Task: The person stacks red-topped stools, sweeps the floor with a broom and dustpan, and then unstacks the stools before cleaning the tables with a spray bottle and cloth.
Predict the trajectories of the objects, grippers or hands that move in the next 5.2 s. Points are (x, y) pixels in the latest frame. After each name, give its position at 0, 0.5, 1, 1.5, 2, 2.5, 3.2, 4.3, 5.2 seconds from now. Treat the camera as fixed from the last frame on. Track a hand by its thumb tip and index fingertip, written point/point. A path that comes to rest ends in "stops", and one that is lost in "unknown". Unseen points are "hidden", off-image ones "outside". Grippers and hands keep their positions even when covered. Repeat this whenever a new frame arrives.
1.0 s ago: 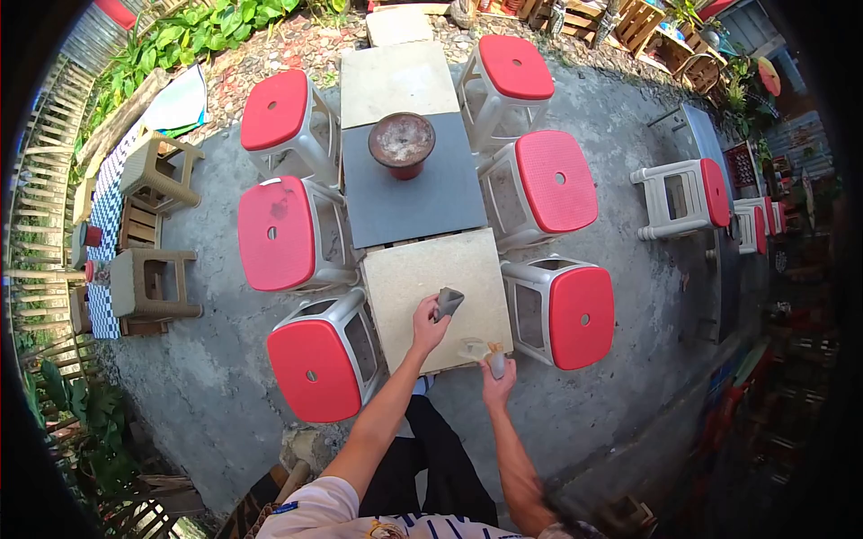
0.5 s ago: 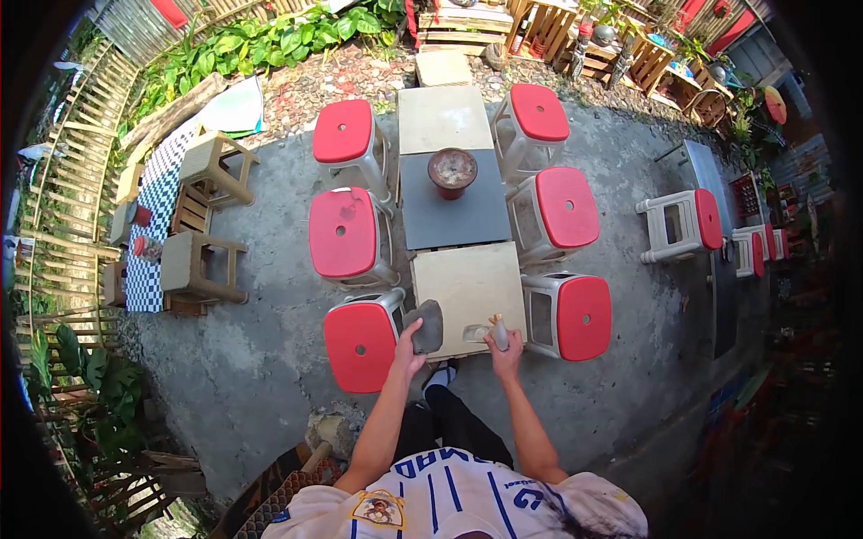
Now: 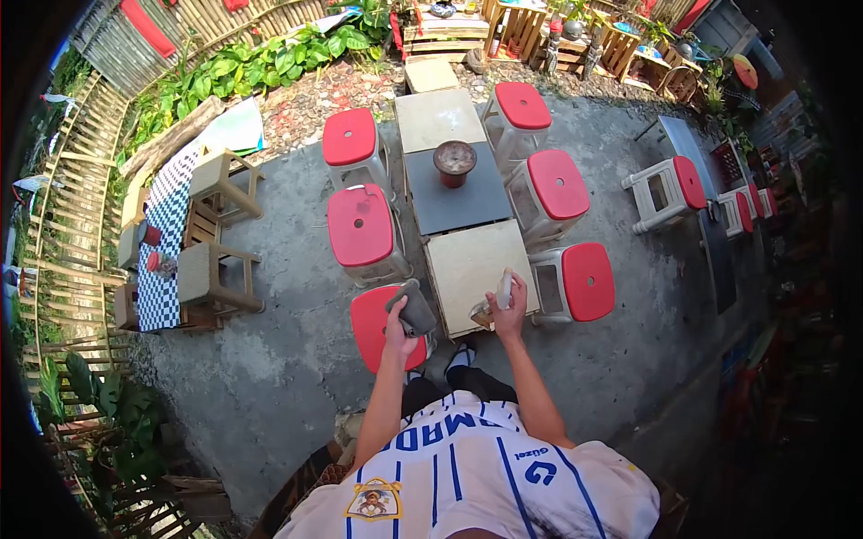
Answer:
gray cleaning cloth: (413, 309) (480, 306) (611, 273) (664, 255) (698, 224) (679, 172) (620, 79) (549, 44) (509, 78)
spray bottle: (496, 299) (560, 308) (657, 288) (692, 284) (716, 241) (701, 184) (640, 76) (556, 24) (503, 42)
left hand: (404, 301)/(413, 296) (472, 293)/(484, 292) (612, 261)/(605, 261) (670, 251)/(660, 246) (703, 221)/(694, 219) (681, 167)/(672, 168) (621, 74)/(613, 77) (548, 39)/(542, 48) (507, 74)/(506, 84)
right hand: (487, 295)/(501, 282) (558, 300)/(564, 293) (654, 276)/(656, 275) (690, 272)/(691, 274) (714, 235)/(715, 235) (698, 180)/(699, 177) (635, 73)/(634, 71) (553, 25)/(547, 23) (502, 44)/(498, 45)

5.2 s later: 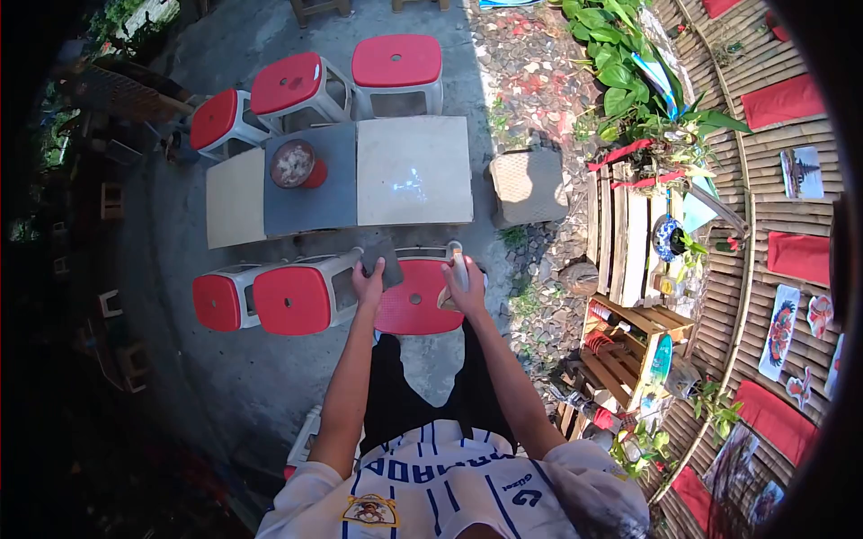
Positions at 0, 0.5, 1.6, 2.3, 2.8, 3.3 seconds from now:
gray cleaning cloth: (382, 263) (349, 237) (333, 247) (378, 228) (374, 237) (368, 244)
spray bottle: (457, 274) (405, 233) (371, 232) (437, 232) (425, 238) (421, 229)
left hand: (381, 259)/(373, 253) (353, 231)/(344, 232) (335, 240)/(333, 242) (383, 228)/(378, 231) (377, 236)/(374, 239) (371, 239)/(367, 241)
right hand: (444, 266)/(452, 262) (397, 226)/(399, 221) (361, 222)/(367, 225) (428, 221)/(433, 225) (417, 229)/(422, 230) (413, 216)/(417, 220)

